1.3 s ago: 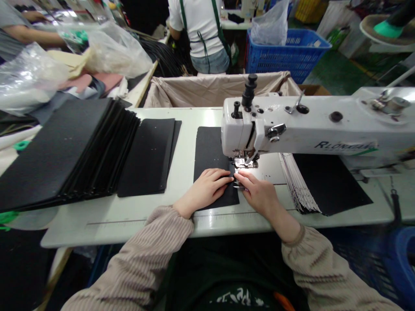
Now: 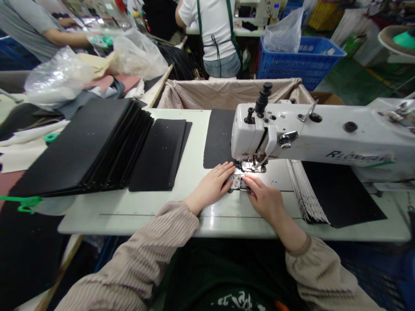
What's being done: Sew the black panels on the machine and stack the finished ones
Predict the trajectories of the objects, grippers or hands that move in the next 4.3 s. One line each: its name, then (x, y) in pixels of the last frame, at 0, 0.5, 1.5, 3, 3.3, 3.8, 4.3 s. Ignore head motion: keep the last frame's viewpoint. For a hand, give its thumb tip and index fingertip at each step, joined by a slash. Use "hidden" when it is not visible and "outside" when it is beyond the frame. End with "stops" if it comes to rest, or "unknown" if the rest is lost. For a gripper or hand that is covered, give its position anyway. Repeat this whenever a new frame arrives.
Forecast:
black panel with beige back: (220, 138) (221, 140) (204, 171) (230, 214) (233, 215) (230, 213) (215, 236)
thread snips: (246, 190) (246, 190) (250, 188) (299, 248) (287, 240) (301, 238) (296, 231)
left hand: (231, 181)/(237, 169) (230, 182)/(237, 170) (211, 192)/(217, 182) (280, 236)/(278, 237) (279, 239)/(280, 239) (232, 255)/(229, 241) (161, 242)/(166, 232)
right hand: (252, 192)/(243, 177) (252, 192)/(244, 178) (253, 190)/(246, 179) (296, 251)/(293, 244) (286, 246)/(285, 245) (291, 242)/(293, 234) (285, 234)/(279, 230)

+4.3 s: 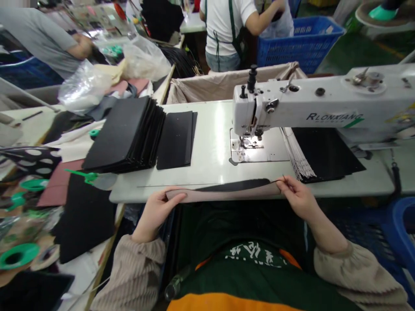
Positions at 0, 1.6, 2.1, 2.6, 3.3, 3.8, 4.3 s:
black panel with beige back: (224, 190) (97, 127) (122, 141) (198, 154) (215, 163) (215, 162) (209, 163)
thread snips: (287, 182) hidden hidden hidden (273, 148) (273, 140) (273, 147)
left hand: (185, 194)/(187, 191) (30, 112)/(41, 103) (28, 116)/(47, 105) (198, 191)/(207, 179) (222, 201)/(224, 181) (221, 199)/(224, 181) (186, 191)/(191, 174)

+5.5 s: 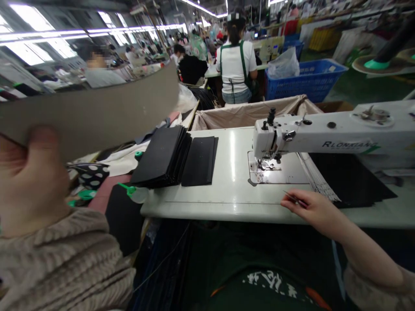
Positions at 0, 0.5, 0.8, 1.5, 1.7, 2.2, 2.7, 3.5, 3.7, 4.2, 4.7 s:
black panel with beige back: (350, 179) (350, 179) (350, 179) (351, 174) (350, 175) (267, 220) (248, 213) (252, 200) (251, 201) (251, 200) (249, 193)
thread snips: (297, 200) (317, 203) (327, 204) (353, 207) (352, 207) (272, 230) (267, 182) stops
right hand: (283, 204)/(286, 207) (339, 203)/(336, 200) unknown

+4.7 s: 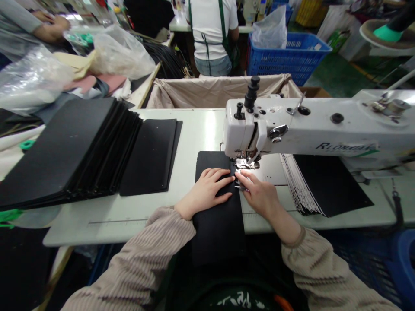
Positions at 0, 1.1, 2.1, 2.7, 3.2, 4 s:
black panel with beige back: (218, 206) (216, 166) (213, 141) (213, 137) (213, 136) (212, 145)
left hand: (230, 193)/(236, 180) (227, 187)/(235, 179) (226, 182)/(231, 170) (227, 181)/(231, 166) (227, 181)/(231, 164) (224, 172)/(223, 157)

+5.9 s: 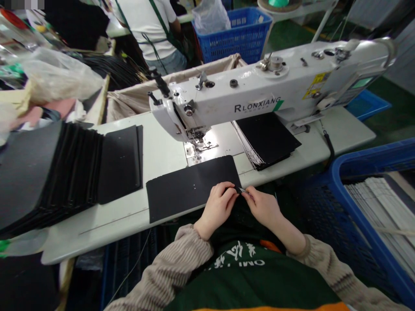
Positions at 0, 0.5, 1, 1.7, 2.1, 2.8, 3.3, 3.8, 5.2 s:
black panel with beige back: (193, 188) (190, 186) (190, 185) (191, 185) (191, 186) (192, 186) (191, 186) (191, 185) (184, 216)
thread snips: (243, 191) (248, 189) (246, 188) (248, 187) (246, 189) (249, 188) (244, 189) (243, 189) (236, 168)
left hand: (236, 197)/(237, 198) (231, 190)/(236, 186) (231, 190)/(236, 187) (231, 190)/(236, 187) (232, 190)/(235, 187) (236, 190)/(237, 186) (236, 185)/(236, 187) (237, 185)/(237, 187) (112, 218)/(121, 212)
right hand: (246, 194)/(248, 199) (246, 192)/(248, 193) (246, 192)/(248, 193) (245, 191)/(247, 192) (245, 193)/(248, 195) (247, 192)/(249, 193) (245, 192)/(247, 196) (245, 191)/(247, 195) (223, 175)/(227, 174)

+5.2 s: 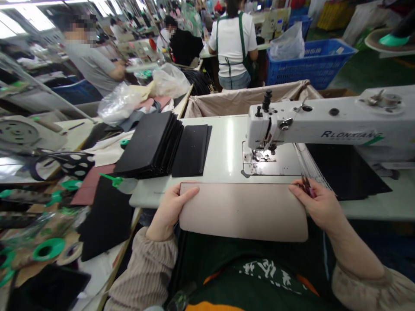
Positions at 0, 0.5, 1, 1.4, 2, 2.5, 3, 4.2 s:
black panel with beige back: (243, 211) (189, 170) (146, 137) (143, 142) stops
black panel with beige back: (349, 170) (349, 170) (349, 170) (342, 170) (250, 216) (242, 208) (242, 198) (240, 193)
thread snips: (307, 186) (327, 194) (347, 202) (346, 201) (266, 201) (261, 173) stops

